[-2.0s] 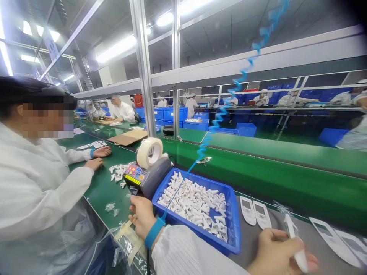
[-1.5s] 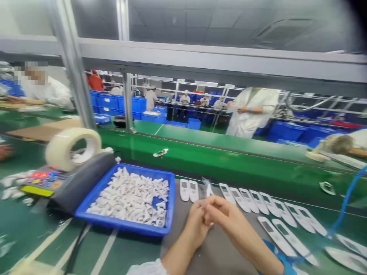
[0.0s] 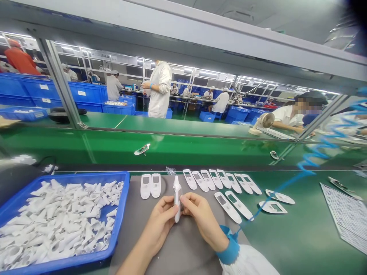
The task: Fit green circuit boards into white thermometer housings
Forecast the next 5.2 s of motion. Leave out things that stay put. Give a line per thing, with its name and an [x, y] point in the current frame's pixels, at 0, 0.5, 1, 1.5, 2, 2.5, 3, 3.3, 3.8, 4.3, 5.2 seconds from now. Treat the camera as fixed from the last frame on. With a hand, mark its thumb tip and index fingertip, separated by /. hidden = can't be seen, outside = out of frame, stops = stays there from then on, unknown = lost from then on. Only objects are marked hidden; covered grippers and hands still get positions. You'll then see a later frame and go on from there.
white thermometer with green circuit board: [177, 200] [181, 201] [186, 208] [166, 198] [167, 202] [162, 211] [164, 208] [164, 205] [174, 160] [193, 153] [193, 153]
clear plastic film scrap: [170, 170] [170, 170] [170, 170] [170, 170] [170, 170] [170, 170] [170, 170] [170, 170] [170, 170] [171, 180] [174, 205]
left hand: [178, 205]/[178, 199] [177, 201]/[182, 197] [182, 207]/[187, 206] [171, 197]/[171, 196] [167, 193]/[172, 193] [167, 193]/[169, 190] [169, 194]/[170, 190] [166, 192]/[168, 189] [167, 194]/[163, 189] [171, 208]/[175, 203] [161, 198]/[165, 195]
right hand: [181, 196]/[182, 205] [186, 193]/[181, 198] [190, 189]/[189, 202] [178, 203]/[174, 196] [173, 211]/[168, 201] [173, 217]/[163, 206] [171, 219]/[164, 207] [174, 214]/[172, 216] [181, 159]/[179, 163] [168, 167]/[169, 164] [172, 196]/[171, 202]

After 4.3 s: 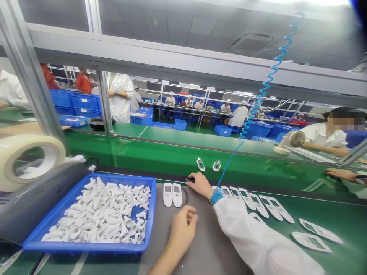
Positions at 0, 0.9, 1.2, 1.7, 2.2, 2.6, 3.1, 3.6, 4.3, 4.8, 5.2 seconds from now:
clear plastic film scrap: [193, 191] [197, 216] [197, 218] [196, 219] [196, 218] [200, 211] [197, 209] [199, 210] [195, 208] [201, 208] [203, 210]
left hand: [195, 217]/[198, 213] [186, 206]/[189, 203] [170, 198]/[170, 195] [169, 199]/[171, 199] [172, 199]/[174, 192] [193, 211]/[200, 205] [197, 209]/[198, 204] [198, 210]/[200, 209] [198, 209]/[194, 205] [200, 211]/[206, 209] [201, 212]/[207, 206]
right hand: [189, 177]/[189, 175] [196, 206]/[195, 212] [196, 208]/[195, 214] [197, 209]/[195, 216] [197, 209]/[195, 215] [203, 204]/[199, 204] [201, 205]/[203, 209] [199, 207]/[199, 209] [196, 210]/[193, 213] [202, 203]/[198, 218] [204, 204]/[196, 223]

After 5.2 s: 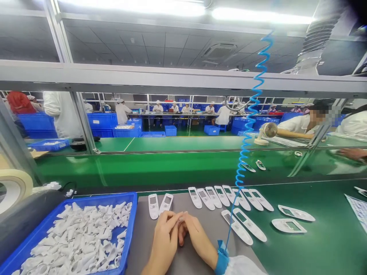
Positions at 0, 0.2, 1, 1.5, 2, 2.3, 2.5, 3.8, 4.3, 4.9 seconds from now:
left hand: [179, 221]/[186, 213] [177, 221]/[183, 213] [180, 221]/[186, 215] [177, 222]/[180, 219] [180, 222]/[181, 214] [180, 224]/[183, 213] [180, 223]/[183, 213] [180, 223]/[182, 214] [179, 221]/[184, 217] [176, 219]/[175, 209]
right hand: [182, 212]/[177, 233] [175, 216]/[174, 227] [182, 213]/[178, 234] [175, 221]/[179, 240] [177, 217]/[175, 232] stops

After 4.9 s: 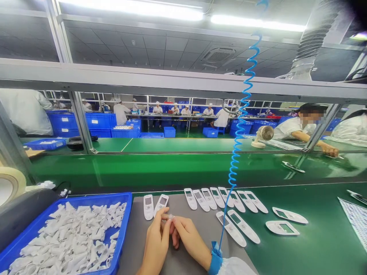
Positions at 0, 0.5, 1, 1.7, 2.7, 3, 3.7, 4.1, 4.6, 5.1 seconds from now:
clear plastic film scrap: [170, 218] [173, 220] hidden hidden [173, 225] hidden hidden hidden [173, 227] [171, 219]
left hand: [170, 219]/[170, 210] [173, 220]/[175, 223] [174, 220]/[176, 227] [175, 221]/[177, 218] [178, 227]/[174, 226] [177, 224]/[175, 231] [172, 217]/[174, 229] [173, 219]/[175, 232] [174, 219]/[174, 234] [170, 217]/[172, 219]

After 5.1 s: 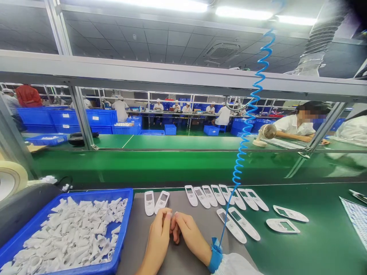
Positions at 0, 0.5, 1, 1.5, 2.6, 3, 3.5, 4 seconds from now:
left hand: [171, 213]/[173, 215] [170, 213]/[173, 212] [171, 215]/[171, 207] [172, 215]/[176, 212] [173, 218]/[180, 224] stops
right hand: [175, 212]/[173, 228] [174, 212]/[172, 230] [174, 212]/[172, 231] [175, 212]/[172, 230] [169, 217]/[172, 228] [174, 212]/[171, 228] stops

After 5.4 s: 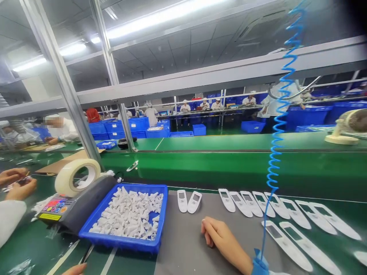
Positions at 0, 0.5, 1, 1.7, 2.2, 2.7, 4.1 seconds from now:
right hand: [203, 219]/[204, 235] [209, 208]/[205, 221] [205, 212]/[205, 222] stops

